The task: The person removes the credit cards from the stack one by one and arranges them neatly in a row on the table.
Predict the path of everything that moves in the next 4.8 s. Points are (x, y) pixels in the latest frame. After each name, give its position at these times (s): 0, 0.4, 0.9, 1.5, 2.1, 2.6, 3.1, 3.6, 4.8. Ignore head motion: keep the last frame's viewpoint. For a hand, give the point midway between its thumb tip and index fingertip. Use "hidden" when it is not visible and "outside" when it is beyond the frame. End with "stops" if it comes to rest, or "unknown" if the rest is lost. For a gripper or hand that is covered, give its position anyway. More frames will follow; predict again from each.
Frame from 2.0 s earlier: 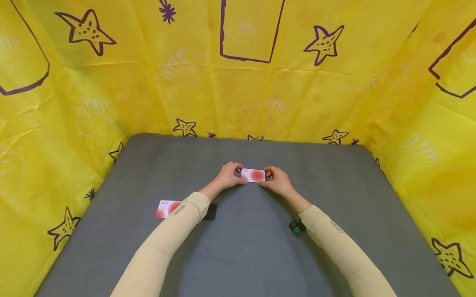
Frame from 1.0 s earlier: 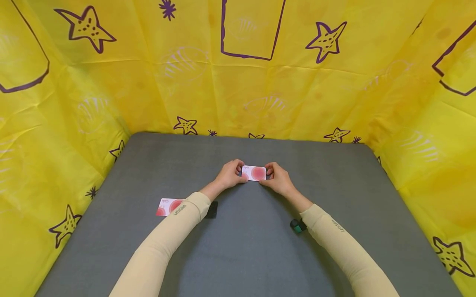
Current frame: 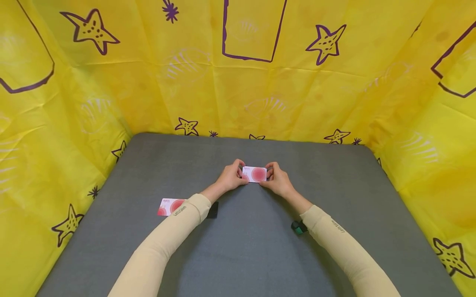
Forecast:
pink and white credit card: (254, 174) (253, 176) (251, 182) (248, 189) (245, 197) (242, 203) (239, 208) (235, 210) (232, 211)
left hand: (244, 174) (242, 177) (240, 182) (237, 190) (232, 199) (230, 205) (225, 210) (221, 212) (219, 212)
right hand: (261, 176) (260, 178) (258, 185) (256, 192) (253, 200) (250, 207) (247, 210) (242, 214) (240, 215)

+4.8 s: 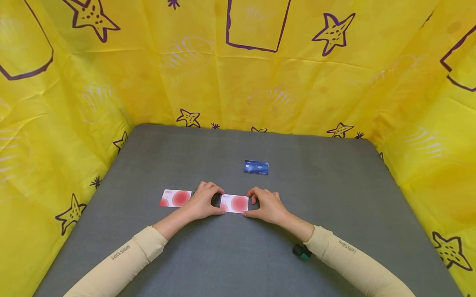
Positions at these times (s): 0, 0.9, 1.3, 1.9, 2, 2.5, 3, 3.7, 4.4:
left hand: (221, 205) (222, 203) (226, 202) (233, 198) (234, 196) (240, 191) (242, 183) (244, 173) (246, 168)
right hand: (243, 208) (243, 207) (246, 205) (249, 199) (251, 198) (254, 192) (258, 184) (263, 176) (264, 170)

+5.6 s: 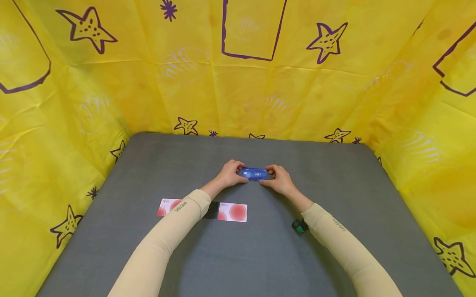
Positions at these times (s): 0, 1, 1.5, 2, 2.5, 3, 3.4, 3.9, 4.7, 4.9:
blue VIP credit card: (254, 174) (254, 173) (255, 174) (257, 178) (258, 185) (261, 193) (262, 198) (263, 204) (263, 212) (263, 213)
left hand: (244, 174) (243, 174) (244, 175) (245, 179) (246, 186) (248, 194) (249, 199) (251, 206) (250, 215) (250, 216)
right hand: (261, 176) (261, 175) (262, 176) (263, 181) (265, 188) (268, 195) (269, 200) (271, 206) (271, 216) (271, 217)

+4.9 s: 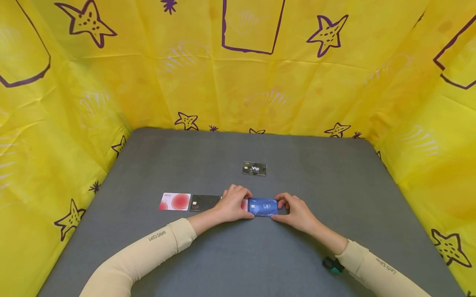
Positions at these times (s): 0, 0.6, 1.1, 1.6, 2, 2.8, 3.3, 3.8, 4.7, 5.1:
left hand: (250, 210) (249, 210) (249, 211) (249, 211) (249, 210) (248, 199) (248, 191) (246, 182) (242, 172) (243, 170)
right hand: (271, 211) (270, 212) (270, 212) (270, 213) (269, 210) (264, 200) (262, 192) (260, 184) (262, 175) (262, 172)

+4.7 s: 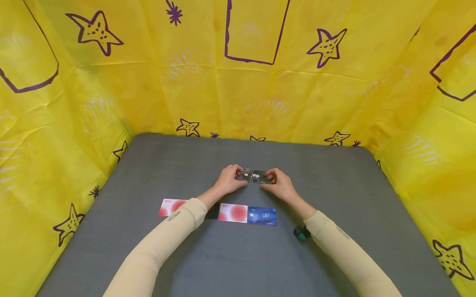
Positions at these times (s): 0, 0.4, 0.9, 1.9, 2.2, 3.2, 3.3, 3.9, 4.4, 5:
black patterned VIP credit card: (255, 176) (255, 175) (254, 176) (255, 175) (255, 175) (255, 175) (255, 176) (257, 180) (259, 186) (264, 195)
left hand: (242, 178) (243, 176) (244, 176) (244, 175) (245, 175) (244, 175) (244, 176) (245, 180) (247, 187) (252, 196)
right hand: (262, 182) (262, 179) (262, 178) (261, 177) (261, 177) (261, 177) (262, 178) (264, 183) (267, 190) (272, 199)

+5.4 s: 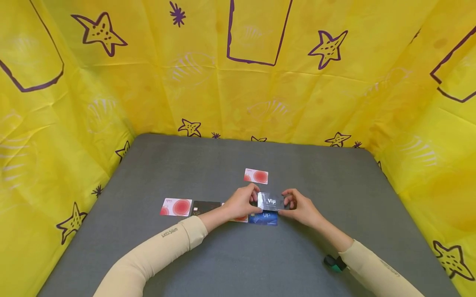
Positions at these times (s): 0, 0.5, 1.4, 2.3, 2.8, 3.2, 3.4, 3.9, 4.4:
black patterned VIP credit card: (271, 201) (279, 208) (290, 217) stops
left hand: (258, 203) (267, 209) (278, 219) (280, 219) (280, 219) (280, 219) (280, 219) (279, 218) (274, 213)
right hand: (279, 205) (287, 211) (299, 220) (301, 219) (301, 220) (301, 220) (301, 220) (298, 214) (285, 208)

